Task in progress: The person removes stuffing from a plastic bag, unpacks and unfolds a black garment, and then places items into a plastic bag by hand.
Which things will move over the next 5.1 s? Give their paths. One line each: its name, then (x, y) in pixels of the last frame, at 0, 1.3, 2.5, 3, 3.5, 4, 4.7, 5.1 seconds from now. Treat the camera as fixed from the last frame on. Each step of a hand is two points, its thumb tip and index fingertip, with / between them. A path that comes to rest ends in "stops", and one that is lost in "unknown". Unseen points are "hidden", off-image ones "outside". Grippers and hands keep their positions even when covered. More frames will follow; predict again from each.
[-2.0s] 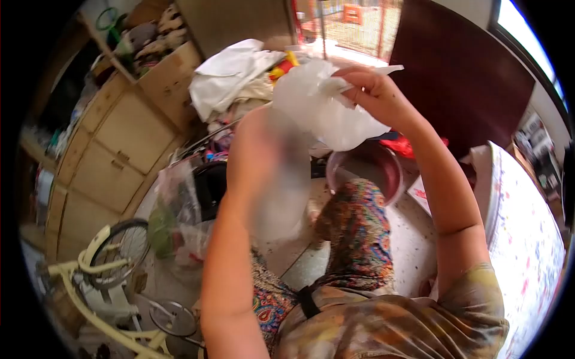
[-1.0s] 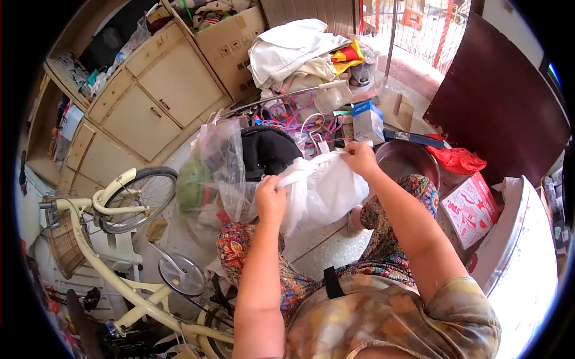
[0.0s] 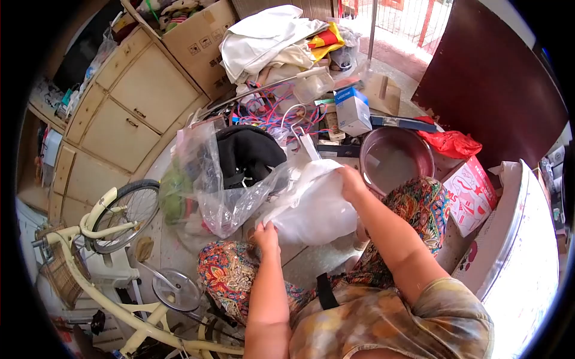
white plastic carrier bag: (310, 206) (314, 210) (326, 208) (327, 215) (321, 219) (312, 190) (323, 195) (325, 193)
white fluffy stuffing: hidden hidden (319, 213) (319, 218) (314, 227) hidden hidden (308, 196)
left hand: (271, 220)/(270, 216) (286, 226)/(286, 221) (279, 238)/(282, 234) (282, 242)/(282, 235) (277, 232)/(288, 212) (265, 224)/(275, 200) (275, 221)/(277, 202) (304, 216)/(283, 195)
right hand: (335, 167)/(330, 165) (344, 164)/(340, 152) (338, 186)/(341, 178) (334, 198)/(331, 187) (336, 216)/(321, 202) unknown

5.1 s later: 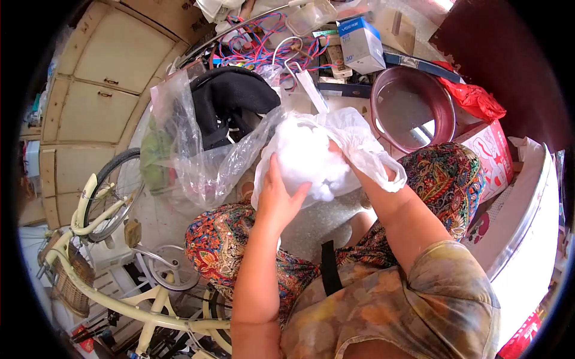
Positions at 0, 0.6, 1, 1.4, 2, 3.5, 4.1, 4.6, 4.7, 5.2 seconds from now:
white plastic carrier bag: (331, 151) (334, 143) (330, 148) (323, 151) (319, 153) (328, 159) (330, 153) (318, 177) (317, 178) (321, 189)
white fluffy stuffing: (308, 157) (300, 159) (299, 164) (311, 154) (323, 153) (312, 159) (326, 161) (329, 163) (328, 162) (320, 175)
left hand: (304, 184)/(274, 157) (267, 172)/(272, 162) (246, 169)/(254, 156) (293, 182)/(273, 156) (277, 197)/(257, 185) (267, 177)/(274, 170) (254, 195)/(261, 185) (256, 205)/(259, 193) (255, 206)/(255, 190) (288, 204)/(274, 162)

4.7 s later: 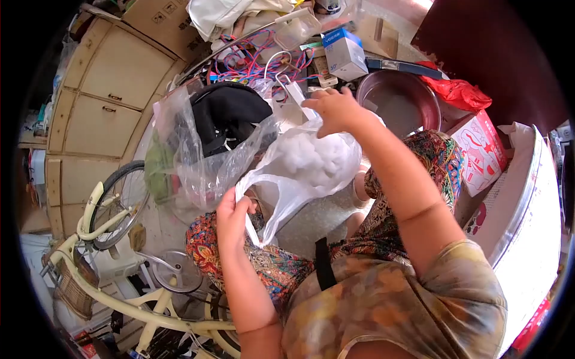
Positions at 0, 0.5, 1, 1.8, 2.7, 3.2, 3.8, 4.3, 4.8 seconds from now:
white plastic carrier bag: (304, 172) (304, 177) (299, 171) (296, 137) (347, 100) (296, 108) (273, 136) (284, 127) (302, 105)
white fluffy stuffing: (313, 157) (302, 164) hidden hidden hidden hidden hidden hidden hidden
left hand: (249, 199)/(249, 186) (274, 188)/(261, 154) (290, 125)/(279, 110) (388, 125)/(390, 62) (313, 135)/(280, 100) (196, 150)/(209, 139) (183, 166)/(197, 142) (200, 173)/(210, 159) (228, 174)/(225, 165)
right hand: (324, 137)/(304, 106) (328, 133)/(327, 120) (335, 146)/(300, 104) (333, 102)/(318, 91) (363, 49)/(341, 53) (386, 39)/(365, 44) (355, 55)/(343, 52) (411, 27)/(376, 8) outside

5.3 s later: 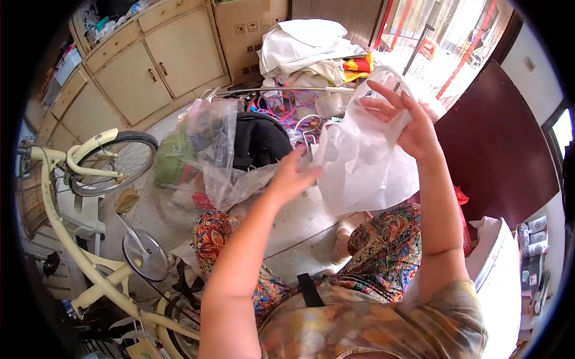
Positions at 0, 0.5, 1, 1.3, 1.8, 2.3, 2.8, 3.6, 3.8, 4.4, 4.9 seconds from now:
white plastic carrier bag: (364, 162) (327, 195) (335, 201) (334, 203) (311, 195) (304, 212) (298, 221) (304, 223) (303, 224) (317, 201) (298, 204)
white fluffy stuffing: hidden hidden hidden (348, 196) (304, 205) (306, 208) (283, 234) (295, 229) (295, 229) (303, 199) (331, 175)
left hand: (318, 172)/(302, 148) (298, 164)/(281, 139) (300, 161)/(303, 155) (262, 164)/(266, 166) (288, 204)/(284, 189) (273, 204)/(270, 188) (263, 191)/(262, 183) (278, 186)/(279, 180) (277, 187)/(278, 179) (277, 181)/(278, 172) (276, 188)/(278, 177)
right hand: (406, 91)/(371, 86) (400, 144)/(381, 145) (413, 161)/(398, 167) (423, 164)/(413, 164) (305, 199)/(304, 198) (277, 235)/(263, 223) (286, 233)/(278, 220) (308, 224)/(309, 213) (310, 222)/(311, 212) (316, 187)/(309, 182) (340, 152)/(332, 144)

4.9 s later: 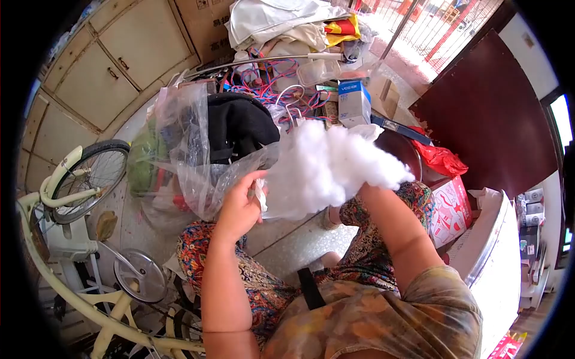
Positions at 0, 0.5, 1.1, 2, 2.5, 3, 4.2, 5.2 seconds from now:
white plastic carrier bag: (292, 197) (307, 188) (294, 197) (294, 197) (294, 197) (294, 197) (308, 196) (321, 146)
white fluffy stuffing: (331, 166) (368, 115) (296, 146) (312, 124) (286, 119) (202, 161) (171, 158) (171, 158)
large clear plastic bag: (193, 153) (193, 153) (193, 153) (193, 153) (180, 153) (169, 146) (205, 152) (196, 158)
left hand: (264, 192)/(266, 176) (268, 220)/(283, 214) (290, 199)/(247, 140) (209, 157)/(193, 143) (177, 173)/(173, 167) (144, 158)/(151, 153) (164, 146)/(143, 138) (334, 236)/(255, 207)
right hand: (340, 136)/(328, 126) (391, 97)/(381, 89) (290, 114)/(281, 109) (318, 92)/(312, 91) (266, 107)/(265, 107) (185, 150)/(183, 147) (373, 188)/(360, 156) (386, 225)/(364, 238)

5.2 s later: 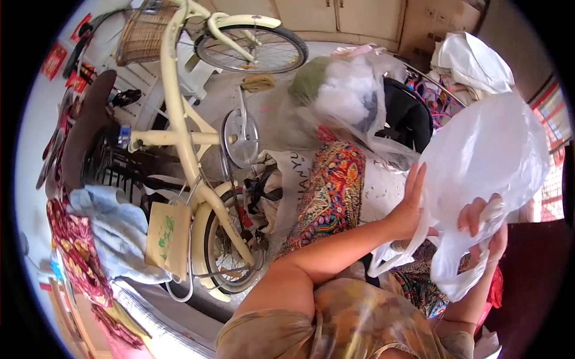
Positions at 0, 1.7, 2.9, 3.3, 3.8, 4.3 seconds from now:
left hand: (436, 231)/(421, 167) (221, 193)/(220, 182) unknown
right hand: (504, 210)/(487, 215) (509, 229)/(498, 220) unknown

